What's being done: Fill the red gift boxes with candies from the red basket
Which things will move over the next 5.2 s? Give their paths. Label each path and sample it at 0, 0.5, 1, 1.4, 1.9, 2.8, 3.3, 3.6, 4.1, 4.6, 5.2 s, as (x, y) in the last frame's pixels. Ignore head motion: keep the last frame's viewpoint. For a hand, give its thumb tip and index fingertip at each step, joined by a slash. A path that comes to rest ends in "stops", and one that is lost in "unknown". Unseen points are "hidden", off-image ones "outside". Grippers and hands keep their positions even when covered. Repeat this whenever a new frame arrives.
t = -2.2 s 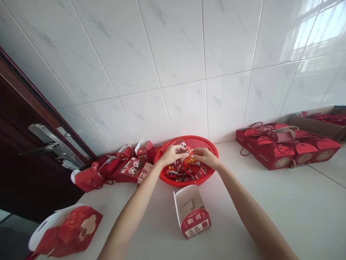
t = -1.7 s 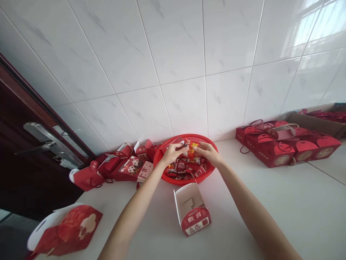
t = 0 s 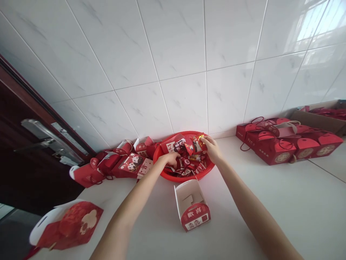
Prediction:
left hand: (175, 169)/(182, 160) (183, 153)/(186, 153) (182, 151)/(186, 144) (194, 145)/(194, 133) (198, 146)/(198, 136) (186, 137)/(190, 135) (196, 166)/(197, 165) (198, 162)/(199, 164) (202, 169)/(207, 162) (201, 164)/(204, 163) (182, 150)/(181, 159)
right hand: (199, 137)/(200, 141) (198, 137)/(200, 141) (198, 141)/(198, 140) (197, 140)/(198, 142) (193, 144)/(195, 135) (197, 138)/(198, 141) (200, 136)/(203, 139) (201, 135)/(203, 139) (200, 135)/(202, 140) (200, 136)/(202, 140) (201, 132)/(202, 136)

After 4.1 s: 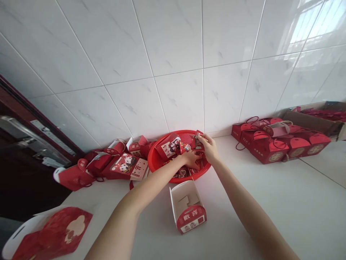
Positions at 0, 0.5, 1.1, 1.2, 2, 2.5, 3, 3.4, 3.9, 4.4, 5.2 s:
red gift box with rounded flaps and white characters: (188, 207) (188, 207) (188, 207) (188, 207) (188, 207) (188, 207) (188, 207) (185, 210) (185, 210) (189, 212) (187, 213)
handful of red and yellow wrapped candies: (198, 141) (198, 141) (200, 138) (196, 145) (186, 160) (185, 174) (183, 161) (182, 197) (182, 203) (187, 213) hidden
left hand: (199, 169)/(203, 161) (198, 164)/(201, 163) (178, 150)/(177, 159) (179, 162)/(178, 172) (172, 170)/(177, 168) (172, 171)/(176, 170) (177, 196)/(177, 200) (165, 209)/(177, 195) (170, 205)/(180, 195) (179, 205)/(183, 193) (183, 197)/(179, 197)
right hand: (197, 135)/(199, 139) (197, 135)/(198, 139) (198, 132)/(199, 136) (195, 137)/(196, 141) (178, 159)/(181, 162) (173, 183)/(175, 177) (185, 170)/(171, 151) (185, 202)/(175, 199) (186, 208)/(177, 208) (194, 251)/(206, 254) (190, 243)/(182, 245)

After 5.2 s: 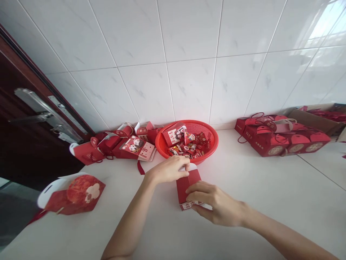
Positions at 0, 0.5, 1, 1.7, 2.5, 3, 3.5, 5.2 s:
red gift box with rounded flaps and white characters: (190, 187) (190, 187) (192, 189) (195, 189) (285, 171) (297, 161) (310, 150) (310, 150)
left hand: (187, 174)/(184, 173) (188, 168)/(184, 174) (185, 181)/(189, 172) (192, 186)/(188, 187) (211, 185)/(212, 169) (207, 184)/(209, 171) (197, 181)/(201, 168) (141, 124)/(143, 126)
right hand: (193, 206)/(186, 208) (191, 190)/(193, 183) (193, 188)/(193, 185) (188, 209)/(188, 177) (280, 171)/(279, 157) unknown

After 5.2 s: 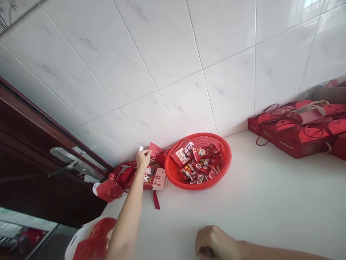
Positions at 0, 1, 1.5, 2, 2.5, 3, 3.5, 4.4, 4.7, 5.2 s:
red gift box with cord handle: (150, 154) (199, 224) (212, 215) stops
left hand: (150, 151)/(152, 152) (190, 241)/(192, 244) (203, 226)/(206, 229) (199, 171)/(201, 171) (205, 170)/(208, 166) (204, 171)/(207, 170) (214, 168)/(211, 174) (202, 160)/(208, 158) (199, 156)/(206, 149) (195, 151)/(198, 142)
right hand: (204, 257)/outside (206, 194)/(211, 200) (211, 211)/(219, 216) (211, 165)/(212, 170) (203, 149)/(205, 153) (205, 150)/(206, 152) (205, 150)/(206, 152) (207, 146)/(207, 148) (202, 146)/(204, 147) (209, 140)/(211, 141)

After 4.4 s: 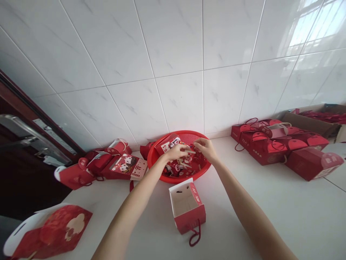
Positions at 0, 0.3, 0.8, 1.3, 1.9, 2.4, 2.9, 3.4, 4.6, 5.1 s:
handful of red wrapped candies: (193, 147) (192, 147) (198, 146) (198, 145) (198, 145) (196, 146) (192, 149) (189, 146) (195, 139) (198, 137)
left hand: (187, 156)/(193, 156) (185, 152)/(192, 147) (181, 147)/(186, 139) (186, 177)/(189, 174) (191, 168)/(186, 163) (193, 150)/(189, 152) (186, 141)/(182, 146) (187, 140)/(187, 141) (188, 156)/(195, 153) (191, 145)/(191, 144)
right hand: (194, 143)/(194, 145) (190, 143)/(191, 144) (197, 139)/(198, 140) (197, 139)/(197, 140) (197, 139)/(196, 140) (196, 141)/(194, 142) (192, 146)/(191, 145) (189, 141)/(196, 149) (195, 135)/(197, 140) (198, 137)/(202, 136)

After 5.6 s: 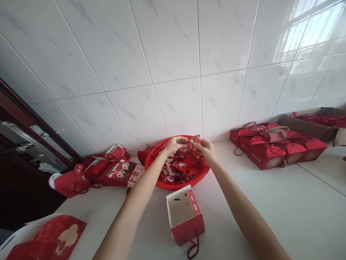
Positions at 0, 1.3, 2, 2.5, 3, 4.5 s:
handful of red wrapped candies: (195, 144) (199, 143) (198, 147) (202, 143) (203, 144) (183, 173)
left hand: (189, 147)/(188, 141) (182, 158)/(190, 152) (189, 147)/(190, 138) (198, 155)/(196, 155) unknown
right hand: (193, 143)/(195, 143) (197, 140)/(197, 141) (193, 144)/(194, 142) (199, 139)/(202, 139) (198, 139)/(201, 139) (182, 179)/(176, 178)

